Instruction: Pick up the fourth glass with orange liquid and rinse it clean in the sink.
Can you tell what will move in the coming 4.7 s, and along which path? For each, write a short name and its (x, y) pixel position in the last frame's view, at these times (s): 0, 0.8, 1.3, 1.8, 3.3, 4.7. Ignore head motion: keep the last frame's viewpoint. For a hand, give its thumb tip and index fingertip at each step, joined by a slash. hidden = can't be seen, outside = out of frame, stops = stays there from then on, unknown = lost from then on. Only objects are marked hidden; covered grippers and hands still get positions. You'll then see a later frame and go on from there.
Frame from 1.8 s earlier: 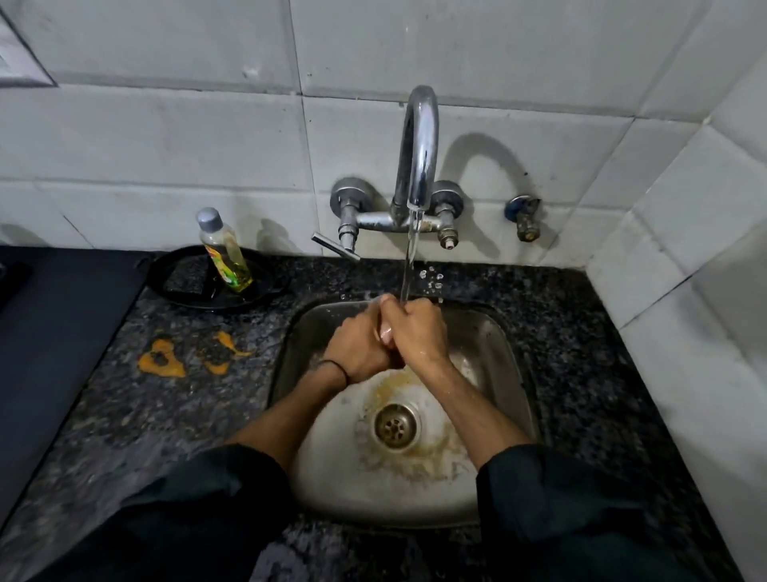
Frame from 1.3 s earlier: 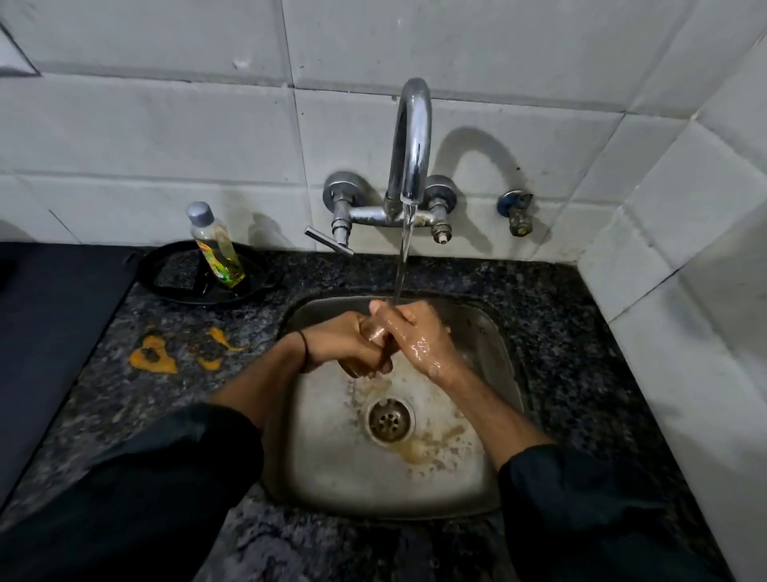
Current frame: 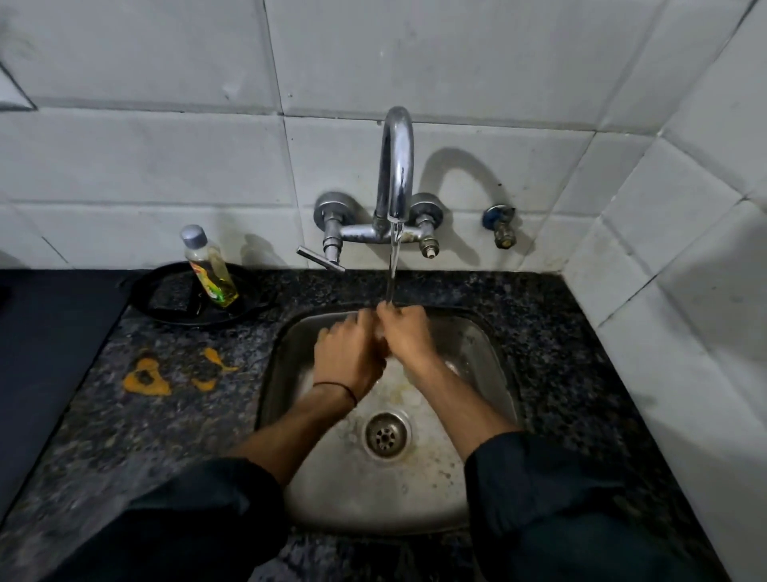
small clear drinking glass: (381, 336) (380, 336) (384, 341) (378, 340) (371, 333) (406, 345)
left hand: (380, 358)/(368, 330) (395, 349)/(380, 317) (404, 373)/(401, 361) (393, 371)/(392, 359) (390, 352)/(388, 325) (407, 350)/(409, 345)
right hand: (377, 304)/(370, 330) (378, 295)/(378, 318) (374, 311)/(377, 335) (370, 314)/(371, 346) (370, 356)/(356, 343) (421, 338)/(416, 342)

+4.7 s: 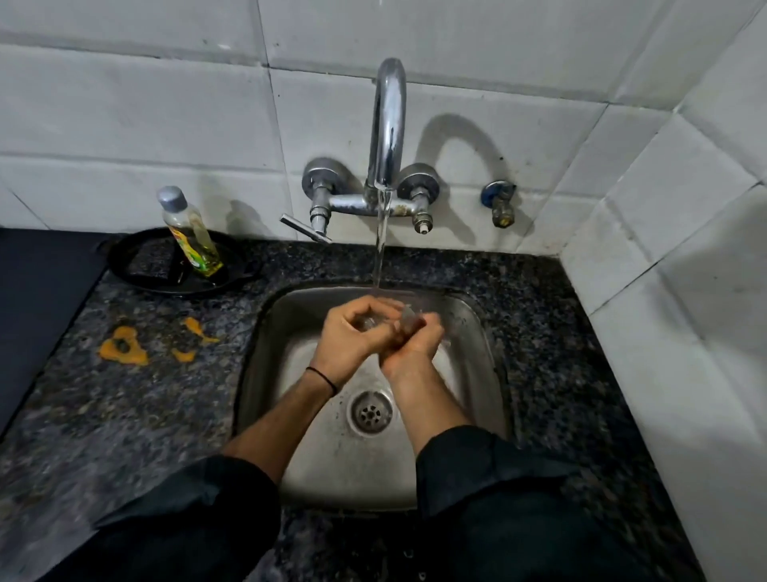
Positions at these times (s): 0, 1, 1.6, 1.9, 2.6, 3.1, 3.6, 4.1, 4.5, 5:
small clear drinking glass: (393, 323) (376, 316) (365, 338) (376, 333) (359, 316) (364, 309) (390, 296) (394, 310) (393, 297) (386, 300)
left hand: (393, 328)/(395, 323) (389, 285)/(375, 271) (353, 288)/(378, 321) (376, 285)/(380, 281) (340, 269)/(360, 289) (349, 280)/(360, 281) (375, 309)/(387, 307) (408, 291)/(408, 309) (411, 304)/(402, 319) (407, 313)/(393, 325)
right hand: (409, 316)/(404, 320) (401, 287)/(367, 304) (367, 290)/(359, 296) (379, 263)/(366, 283) (358, 277)/(353, 273) (351, 270)/(356, 276) (382, 286)/(415, 280) (394, 283)/(397, 285) (416, 276)/(388, 282) (392, 282)/(378, 286)

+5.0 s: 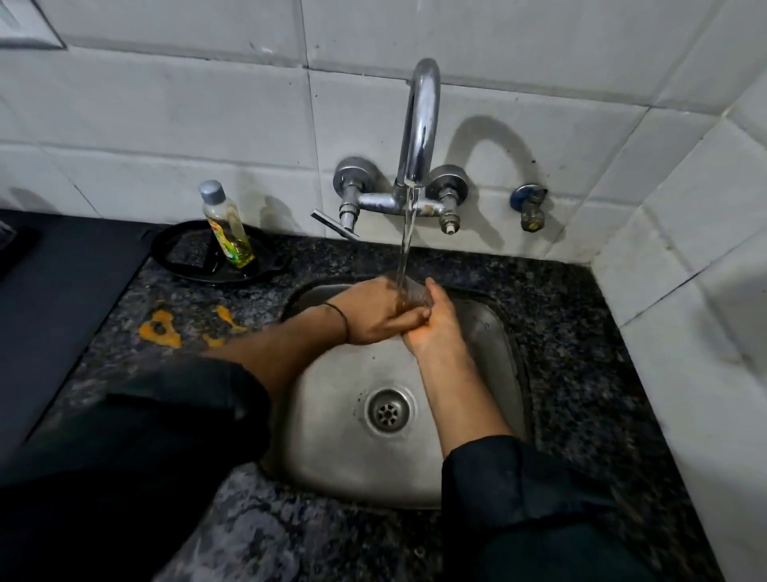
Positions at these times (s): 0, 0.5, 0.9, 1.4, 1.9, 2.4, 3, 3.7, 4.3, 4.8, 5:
small clear drinking glass: (410, 299) (412, 301) (402, 308) (387, 298) (394, 322) (388, 324) (409, 312) (381, 315) (392, 297) (385, 285) (387, 280)
left hand: (431, 312)/(416, 324) (424, 305)/(414, 317) (387, 247)/(392, 283) (365, 289)/(408, 291) (379, 308)/(399, 321) (376, 300)/(391, 319) (424, 306)/(423, 295) (367, 302)/(379, 316) (360, 229)/(355, 232) (367, 251)/(365, 248) (400, 279)/(383, 256)
right hand: (417, 282)/(402, 285) (423, 286)/(403, 288) (412, 305)/(393, 299) (374, 286)/(404, 266) (425, 335)/(385, 334) (413, 341)/(382, 333) (416, 304)/(397, 302) (376, 341)/(377, 342) (375, 305)/(378, 312) (388, 271)/(386, 278) (411, 266)/(393, 270)

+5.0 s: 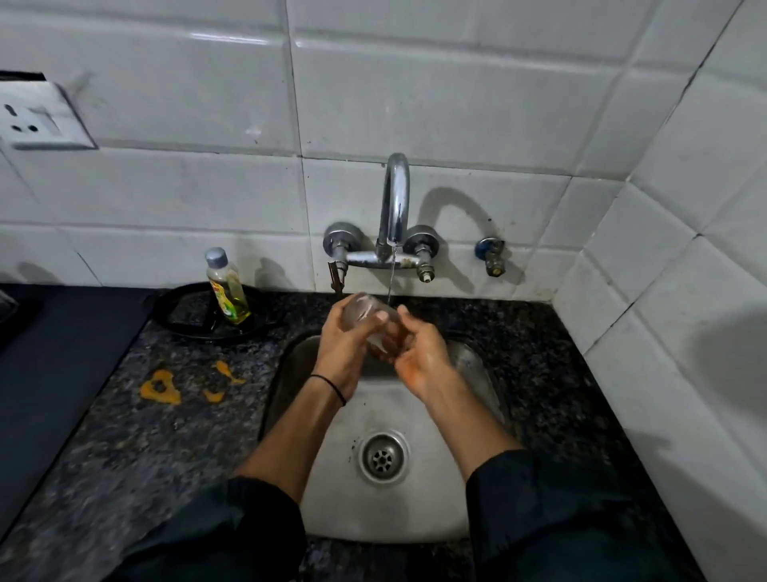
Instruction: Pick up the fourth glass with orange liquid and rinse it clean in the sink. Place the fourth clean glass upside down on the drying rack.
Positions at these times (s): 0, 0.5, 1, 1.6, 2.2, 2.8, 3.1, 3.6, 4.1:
small clear drinking glass: (375, 324) (384, 354) (361, 360) (151, 333) outside outside outside outside hidden
chrome tap lever handle: (337, 278) (337, 278) (337, 278) (337, 278) (337, 278) (337, 278) (337, 278) (337, 278) (332, 260)
left hand: (387, 321)/(370, 303) (401, 370)/(386, 328) (378, 376)/(363, 329) (58, 390)/(75, 380) outside outside outside (97, 326)/(115, 312) (341, 260)/(336, 263)
right hand: (395, 310)/(380, 314) (389, 389)/(384, 376) (341, 388)/(356, 353) (115, 378)/(143, 350) outside outside outside (139, 313)/(134, 315) (396, 314)/(389, 321)

